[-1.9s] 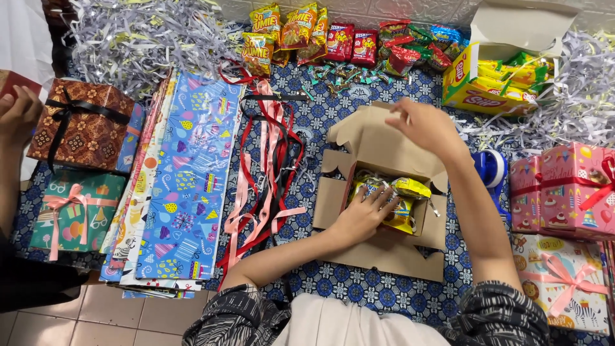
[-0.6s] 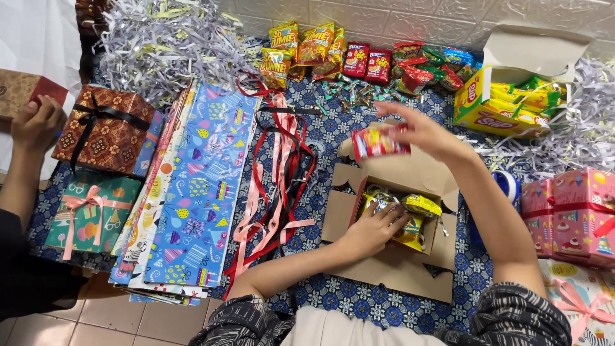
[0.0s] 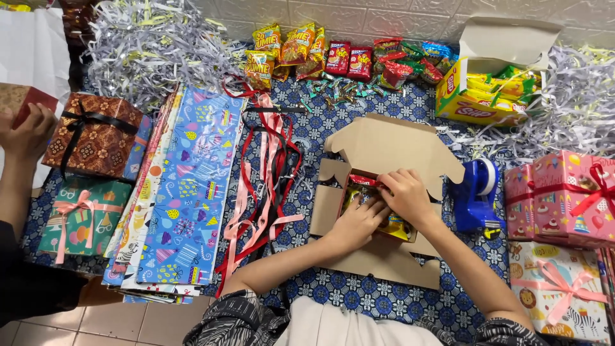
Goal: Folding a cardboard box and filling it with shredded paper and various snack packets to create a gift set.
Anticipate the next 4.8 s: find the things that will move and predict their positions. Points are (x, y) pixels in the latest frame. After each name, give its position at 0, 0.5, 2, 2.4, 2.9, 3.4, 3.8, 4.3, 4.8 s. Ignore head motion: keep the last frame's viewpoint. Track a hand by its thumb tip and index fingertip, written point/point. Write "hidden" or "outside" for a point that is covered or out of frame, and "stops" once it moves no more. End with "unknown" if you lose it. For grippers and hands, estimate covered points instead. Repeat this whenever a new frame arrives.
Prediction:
red snack packet: (366, 182) (368, 178) (377, 179) (381, 179) (379, 176) (380, 178) (368, 181) stops
yellow-green Siip snack packet: hidden hidden (482, 85) (506, 85) (378, 194) (368, 189) (371, 188) (373, 189) (363, 191)
left hand: (375, 229)/(391, 208) (394, 239)/(392, 219) (369, 176)/(374, 171) (375, 178)/(372, 175) (370, 176)/(368, 169) (369, 175)/(367, 173) (370, 189)/(373, 173) (368, 207)/(371, 190) (350, 215)/(355, 191)
right hand: (381, 184)/(381, 181) (373, 181)/(377, 170) (474, 94)/(475, 87) (484, 90)/(484, 80) (386, 193)/(382, 185) (368, 196)/(367, 193) (380, 209)/(376, 197) (388, 213)/(398, 183) (407, 136)/(400, 129)

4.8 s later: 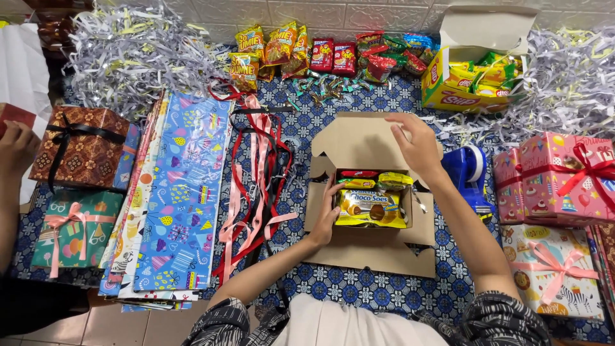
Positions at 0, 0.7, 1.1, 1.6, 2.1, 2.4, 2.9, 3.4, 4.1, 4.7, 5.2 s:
handful of small wrapped candies: (335, 86) (334, 88) (357, 67) (362, 186) (362, 195) (362, 197) (358, 204) (365, 202) (363, 206) (355, 201) (353, 199)
right hand: (393, 126)/(386, 119) (324, 97)/(324, 88) (352, 64)/(348, 59) (362, 178)/(359, 176) (368, 190)/(357, 177) (367, 188)/(353, 181) (365, 210)/(352, 205) (380, 205)/(377, 197) (374, 219)/(375, 214) (345, 215)/(348, 214) (345, 215)/(343, 211)

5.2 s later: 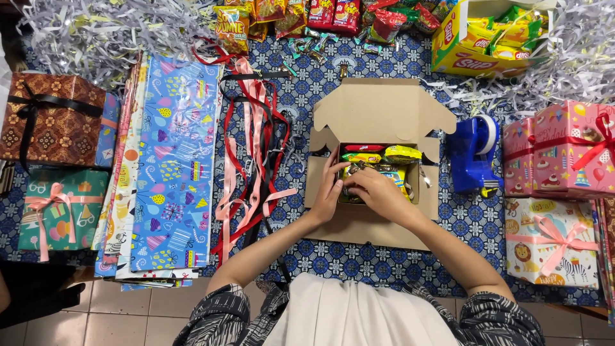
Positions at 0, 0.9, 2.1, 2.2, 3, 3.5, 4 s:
handful of small wrapped candies: (358, 175) (368, 175) (359, 184) (358, 184) (373, 180) stops
right hand: (349, 191)/(347, 186) (360, 191)/(354, 190) (357, 178)/(362, 170) (355, 174)/(359, 170) (371, 170)/(374, 168) (370, 167)/(374, 164) (374, 163)/(376, 162)

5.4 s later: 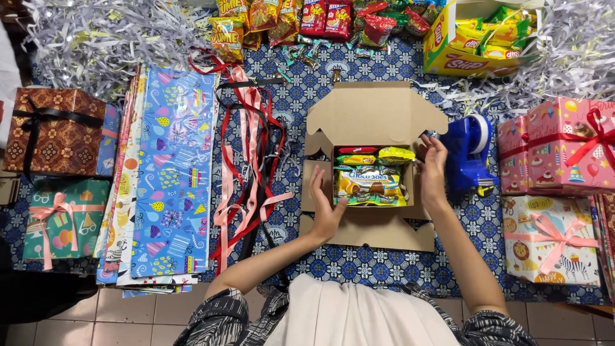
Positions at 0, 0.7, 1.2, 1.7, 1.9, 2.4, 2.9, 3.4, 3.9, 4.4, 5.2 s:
patterned cardboard gift box: (374, 169) (377, 154) (385, 153) (385, 152) (386, 151) (388, 152) (378, 151) (370, 149) (371, 145) (369, 136) (367, 137)
handful of small wrapped candies: (367, 190) (367, 190) (367, 190) (383, 154) (386, 164) (375, 161) (368, 153) hidden hidden hidden hidden
left hand: (347, 198)/(325, 171) (344, 170)/(329, 146) (371, 187)/(369, 179) (380, 178)/(380, 177) (386, 157)/(385, 155) (378, 155)/(370, 145) (345, 160)/(346, 137) (351, 174)/(352, 165) (352, 177)/(353, 167) (355, 178)/(360, 161) (344, 174)/(348, 154)
right hand: (433, 148)/(431, 139) (379, 207)/(405, 197) (387, 178)/(396, 175) (394, 176)/(403, 173) (394, 178)/(403, 173) (395, 177)/(402, 174) (392, 190)/(402, 168) (385, 192)/(370, 167) (368, 186)/(374, 165) (386, 174)/(394, 176) (371, 180)/(382, 182)

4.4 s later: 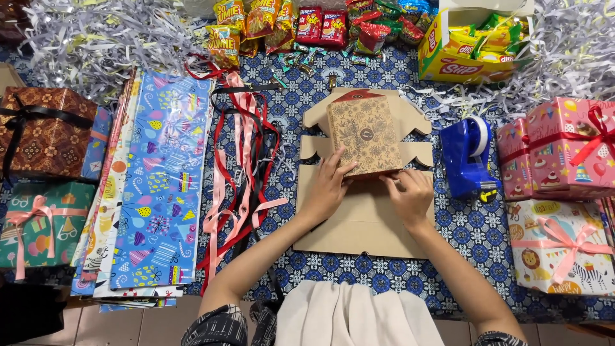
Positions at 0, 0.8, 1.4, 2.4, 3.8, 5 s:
left hand: (352, 182)/(357, 163) (340, 177)/(344, 155) (343, 175)/(345, 166) (340, 185)/(349, 175) (347, 181)/(354, 169) (346, 183)/(350, 179)
right hand: (384, 179)/(392, 181) (369, 183)/(380, 185) (355, 176)/(374, 136) (381, 167)/(372, 141) (379, 169)/(378, 141) (373, 170)/(371, 142)

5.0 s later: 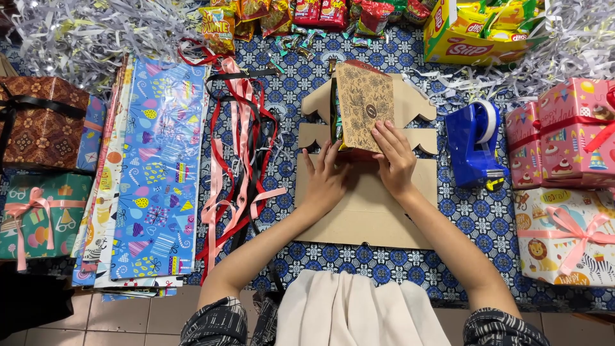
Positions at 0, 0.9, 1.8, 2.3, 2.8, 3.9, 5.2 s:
patterned cardboard gift box: (365, 115) (370, 111) (364, 121) (361, 149) (349, 138) (362, 119) (364, 106)
left hand: (346, 172)/(351, 168) (352, 147)/(355, 149) (371, 175)/(345, 142) (352, 168)/(346, 145) (354, 174)/(351, 122) (336, 170)/(328, 136) (339, 169)/(331, 134)
right hand: (374, 158)/(371, 129) (386, 157)/(395, 122) (391, 156)/(375, 137) (395, 145)/(392, 124) (418, 134)/(415, 118) (413, 143)/(393, 165) (376, 153)/(388, 143)

